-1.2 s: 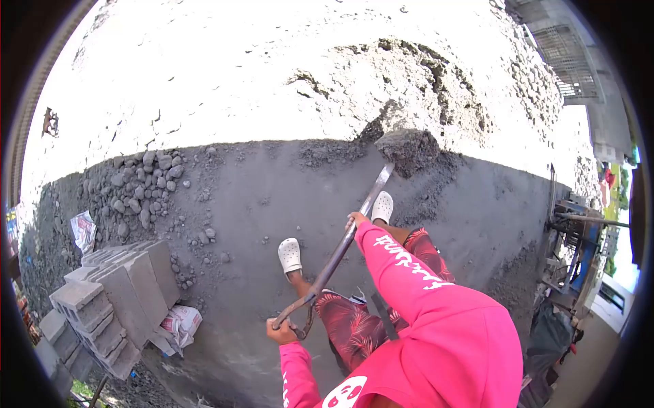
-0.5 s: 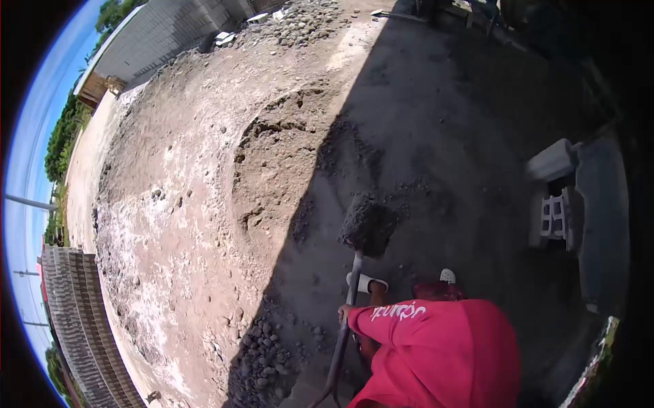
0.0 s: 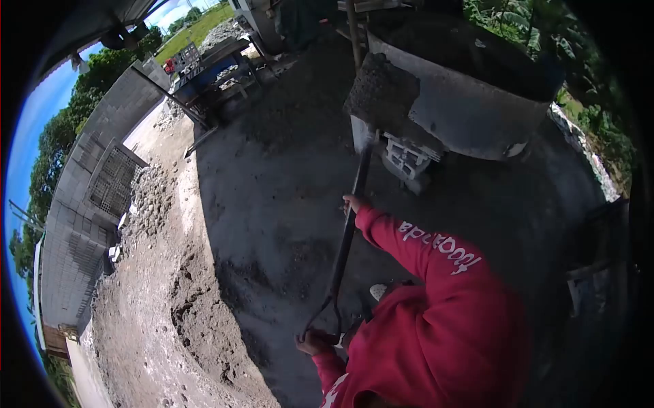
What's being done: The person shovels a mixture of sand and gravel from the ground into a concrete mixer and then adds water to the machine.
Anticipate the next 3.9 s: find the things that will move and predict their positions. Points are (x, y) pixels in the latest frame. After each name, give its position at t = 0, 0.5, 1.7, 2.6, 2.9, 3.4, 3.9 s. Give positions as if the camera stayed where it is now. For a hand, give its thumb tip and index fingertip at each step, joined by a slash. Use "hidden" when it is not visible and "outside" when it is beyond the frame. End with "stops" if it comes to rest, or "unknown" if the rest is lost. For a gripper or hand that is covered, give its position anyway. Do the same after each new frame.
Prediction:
metal shovel with D-handle: (356, 202) (411, 135) (213, 399) (198, 387) (221, 384) (230, 373) (229, 390)
left hand: (311, 331)/(308, 329) (364, 287)/(350, 291) outside (208, 394)/(208, 394) (246, 407)/(248, 407) (257, 398)/(257, 398) outside
right hand: (343, 196)/(347, 200) (399, 129)/(401, 132) (227, 396)/(231, 395) (195, 387)/(196, 383) (215, 370)/(215, 361) (229, 370)/(230, 370) (231, 386)/(232, 387)

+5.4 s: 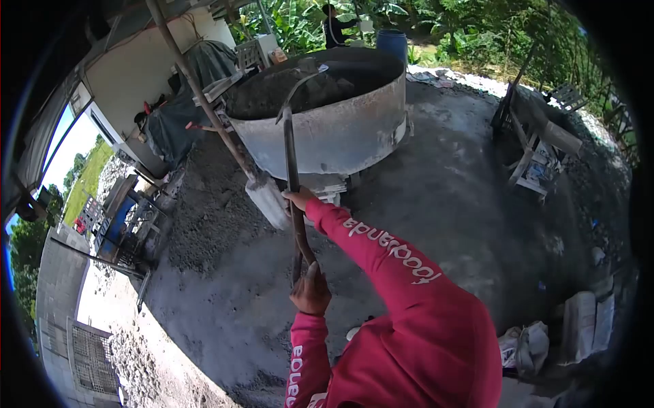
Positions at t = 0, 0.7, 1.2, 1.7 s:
metal shovel with D-handle: (293, 178) (289, 347) outside outside
left hand: (321, 274)/(315, 265) outside (436, 404)/(432, 407) (458, 399)/(461, 396)
right hand: (282, 193)/(287, 197) (311, 387)/(312, 385) (405, 303)/(405, 301) (354, 349)/(352, 347)

